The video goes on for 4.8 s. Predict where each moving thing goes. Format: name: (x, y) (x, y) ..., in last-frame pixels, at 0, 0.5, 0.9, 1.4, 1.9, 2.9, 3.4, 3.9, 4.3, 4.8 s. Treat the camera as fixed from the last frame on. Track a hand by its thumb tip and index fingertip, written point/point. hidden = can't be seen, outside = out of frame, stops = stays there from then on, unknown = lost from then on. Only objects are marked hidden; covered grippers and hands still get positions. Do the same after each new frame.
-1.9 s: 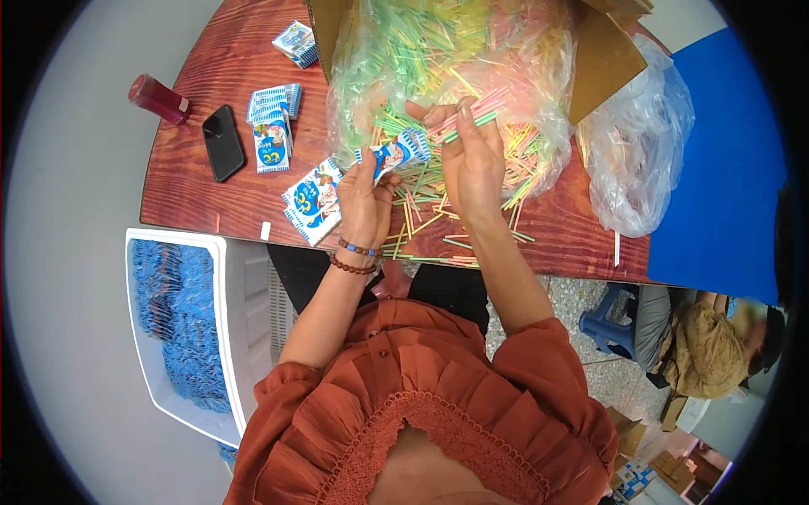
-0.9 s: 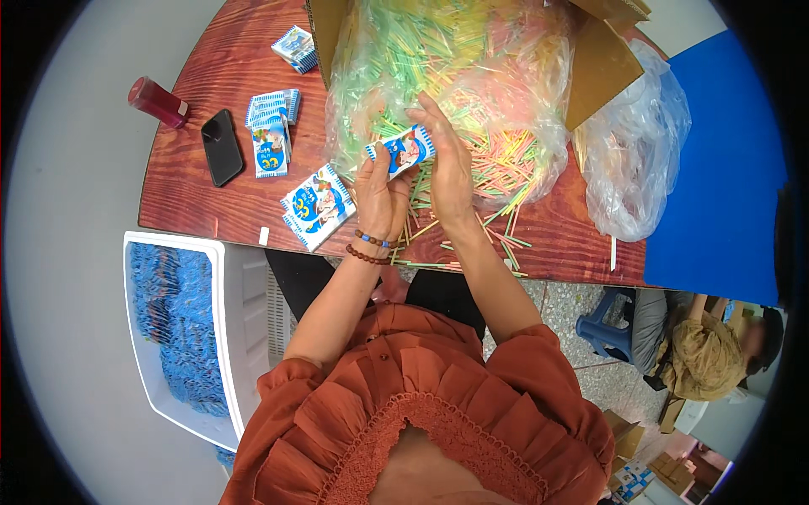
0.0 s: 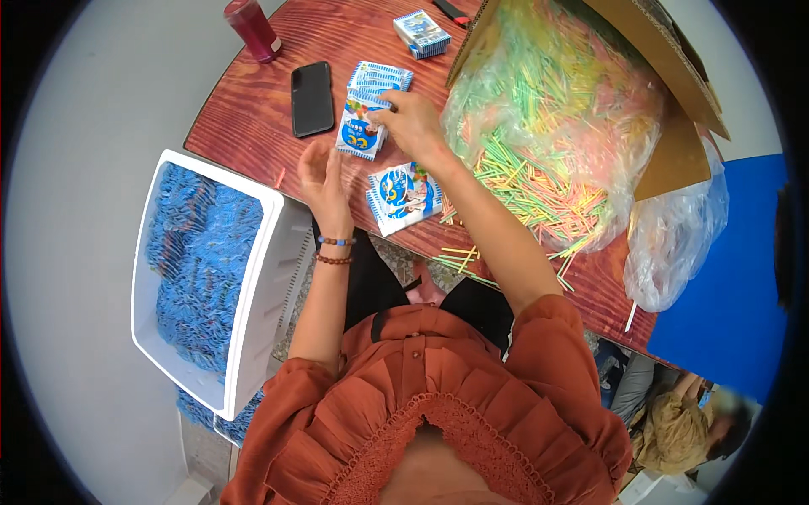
blue and white candy packet: (404, 191) (402, 190) (403, 177) (449, 199) (458, 196) (438, 195) (465, 180) (484, 171) (488, 170) (459, 146)
bunch of mostly green candy straws: hidden hidden hidden hidden hidden hidden (587, 159) (600, 171) (591, 174) hidden
left hand: (335, 156)/(330, 147) (391, 182)/(368, 170) (411, 181)/(401, 169) (472, 194)/(474, 192) (485, 191)/(495, 192) (441, 185)/(449, 183) (488, 174)/(496, 177) (512, 162)/(521, 170) (509, 162)/(519, 165) (462, 144)/(479, 134)
right hand: (374, 117)/(378, 105) (393, 112)/(395, 94) (440, 170)/(443, 157) (506, 208)/(510, 216) (553, 213)/(553, 201) (525, 158)/(526, 153) (596, 148)/(590, 145) (608, 164)/(603, 156) (583, 169)/(575, 151) (535, 138)/(514, 107)

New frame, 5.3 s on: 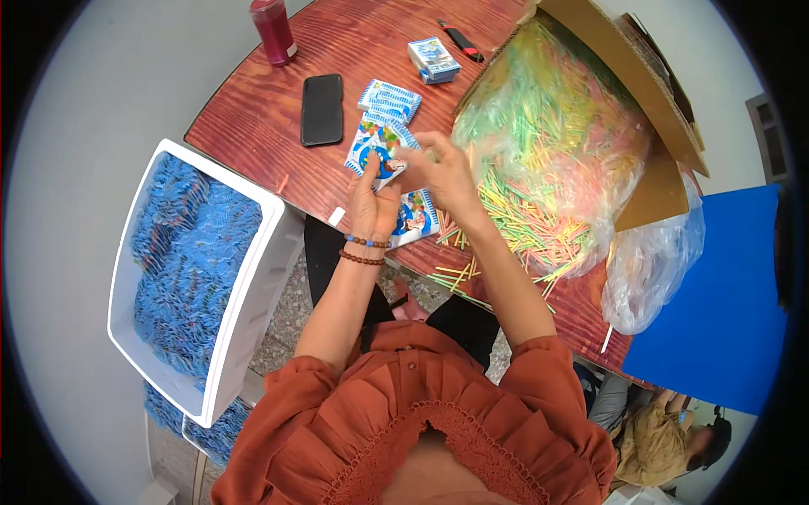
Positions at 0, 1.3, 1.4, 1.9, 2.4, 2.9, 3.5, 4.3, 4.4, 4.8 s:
blue and white candy packet: (387, 153) (371, 150) stops
blue and white candy packet: (411, 215) (426, 203) (430, 201) (467, 211) (480, 223) (485, 233) (464, 223) (479, 221) (485, 220) (526, 202)
bunch of yellow and green candy straws: hidden hidden hidden hidden hidden hidden hidden (562, 197) (570, 196) (613, 201)
left hand: (369, 154)/(375, 146) (432, 200)/(422, 192) (437, 204)/(432, 194) (482, 212)/(482, 207) (490, 216)/(494, 216) (494, 220)/(501, 225) (461, 210)/(470, 212) (480, 212)/(487, 213) (485, 211)/(492, 214) (527, 196)/(534, 204)
right hand: (418, 139)/(412, 137) (494, 200)/(493, 192) (481, 196)/(481, 186) (511, 220)/(508, 219) (543, 234)/(538, 229) (534, 255)/(532, 248) (529, 201)/(531, 193) (561, 190)/(553, 187) (569, 191)/(561, 188) (618, 196)/(611, 191)

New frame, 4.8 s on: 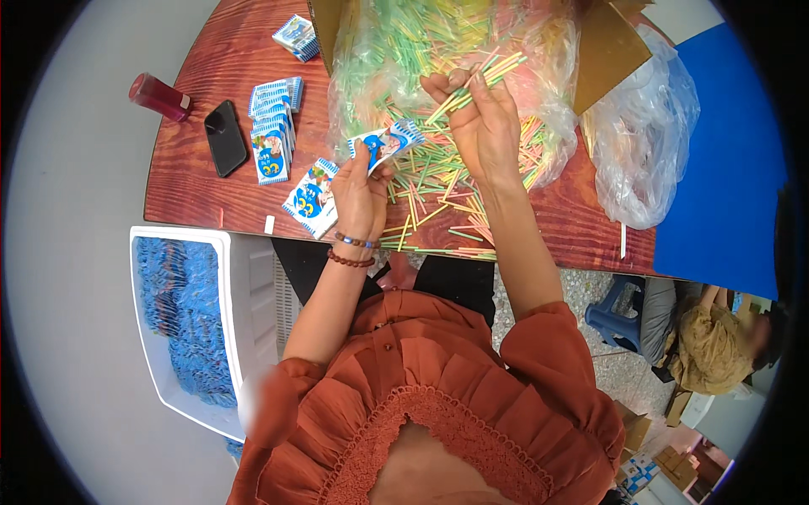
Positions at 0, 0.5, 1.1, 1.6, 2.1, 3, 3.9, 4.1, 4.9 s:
blue and white candy packet: (386, 144) (398, 143) (402, 141) (383, 135) (354, 137) (275, 178) (271, 162) stops
blue and white candy packet: (312, 196) (312, 196) (312, 196) (312, 196) (312, 196) (312, 196) (319, 195) (312, 188) (373, 203)
bunch of yellow and green candy straws: (473, 87) (471, 100) (435, 105) hidden hidden hidden hidden hidden hidden
left hand: (356, 145)/(375, 148) (370, 140)/(390, 142) (366, 141)/(385, 136) (341, 139)/(359, 126) (292, 163)/(309, 141) (227, 257)/(223, 246) (281, 215)/(276, 210) (282, 212)/(272, 198) (352, 210)/(352, 203)
right hand: (478, 76)/(462, 75) (461, 94)/(443, 87) (433, 112)/(428, 96) (387, 113)/(367, 90) (302, 148)/(303, 102) (239, 206)/(247, 192) (358, 189)/(355, 182) (365, 195)/(361, 187) (386, 206)/(388, 208)

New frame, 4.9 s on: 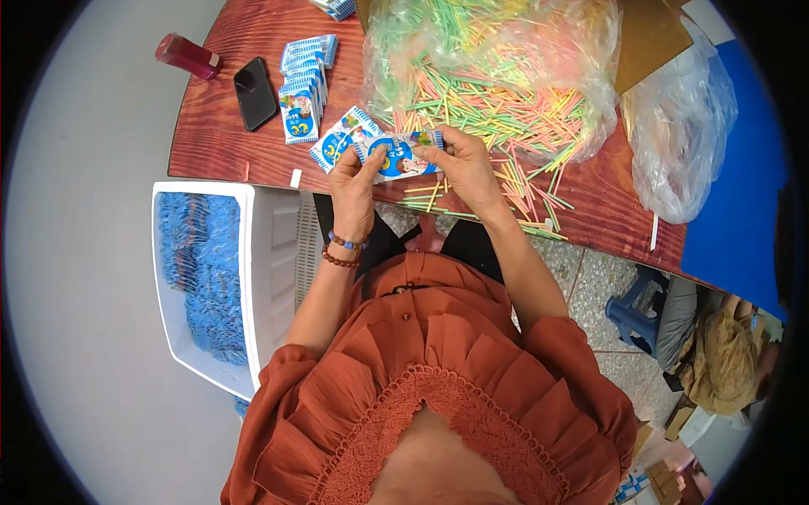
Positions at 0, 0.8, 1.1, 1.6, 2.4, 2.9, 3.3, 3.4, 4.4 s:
blue and white candy packet: (403, 155) (417, 156) (425, 160) (426, 158) (423, 165) (422, 161) (415, 157) (415, 158) (424, 131)
left hand: (382, 151)/(383, 145) (409, 143)/(411, 140) (399, 140)/(413, 149) (395, 140)/(413, 146) (397, 144)/(414, 149) (398, 136)/(419, 155) (385, 137)/(405, 151) (384, 138)/(405, 151) (397, 121)/(416, 126)
right hand: (418, 149)/(420, 152) (447, 141)/(444, 141) (459, 142)/(454, 144) (465, 170)/(467, 146) (454, 180)/(441, 159) (491, 151)/(480, 139) (489, 102)/(490, 90) (486, 100)/(489, 90) (533, 49)/(523, 45)

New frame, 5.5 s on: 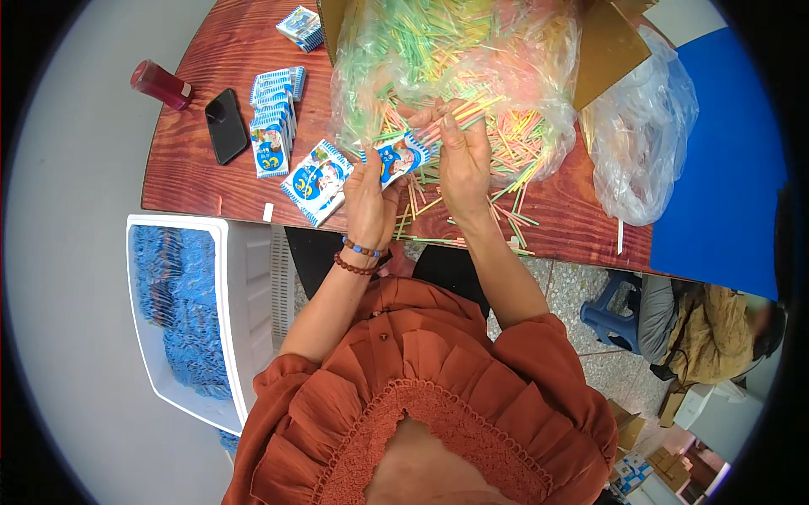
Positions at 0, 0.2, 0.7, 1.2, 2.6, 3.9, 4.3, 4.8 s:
blue and white candy packet: (396, 158) (400, 154) (407, 143) (395, 134) (267, 156) stops
blue and white candy packet: (316, 178) (316, 178) (316, 178) (316, 178) (309, 175) (362, 167) (370, 174) (357, 172)
left hand: (368, 150)/(392, 152) (370, 150)/(394, 150) (373, 139)/(391, 130) (352, 130)/(372, 118) (259, 190)/(251, 195) (324, 163)/(343, 156) (340, 163)/(360, 171) (326, 163)/(345, 165)
right hand: (449, 118)/(434, 108) (438, 124)/(423, 108) (437, 113)/(411, 95) (405, 102)/(399, 74) (286, 152)/(287, 143) (396, 168)/(392, 144) (428, 170)/(422, 160) (440, 148)/(438, 134)

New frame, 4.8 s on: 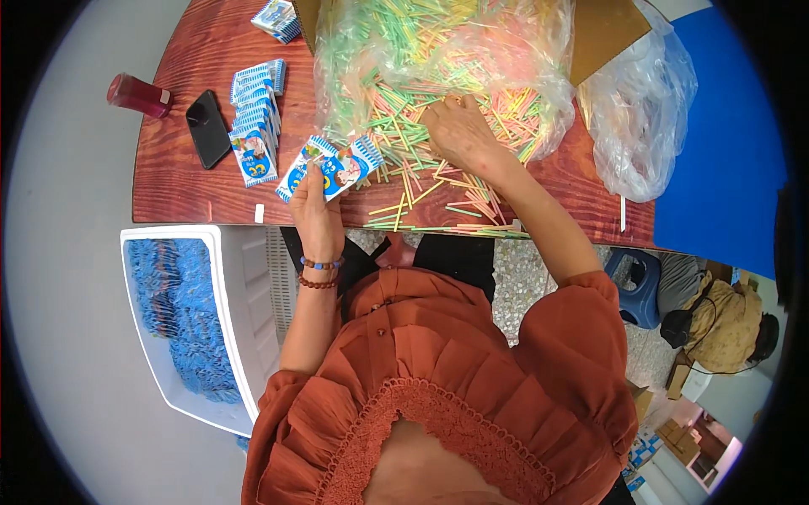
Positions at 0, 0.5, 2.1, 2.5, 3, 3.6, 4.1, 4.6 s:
blue and white candy packet: (348, 167) (356, 166) (388, 136) (390, 126) (356, 129) (241, 179) (246, 171) (246, 171)
bunch of green and yellow candy straws: hidden (438, 104) (445, 90) (416, 95) hidden hidden hidden hidden
single green candy straw: hidden hidden hidden (455, 101) (445, 97) (221, 167) (323, 146) hidden
left hand: (312, 166)/(333, 166) (315, 167)/(332, 168) (336, 138)/(361, 138) (342, 133)/(366, 125) (309, 145)/(326, 126) (196, 223)/(191, 215) (256, 208)/(237, 205) (252, 207)/(246, 200)
right hand: (435, 138)/(432, 122) (438, 106)/(440, 93) (426, 91)/(407, 83) (421, 93)/(396, 72) (422, 87)/(404, 87) (212, 179)/(223, 175) (329, 148)/(338, 139) (287, 162)/(285, 147)

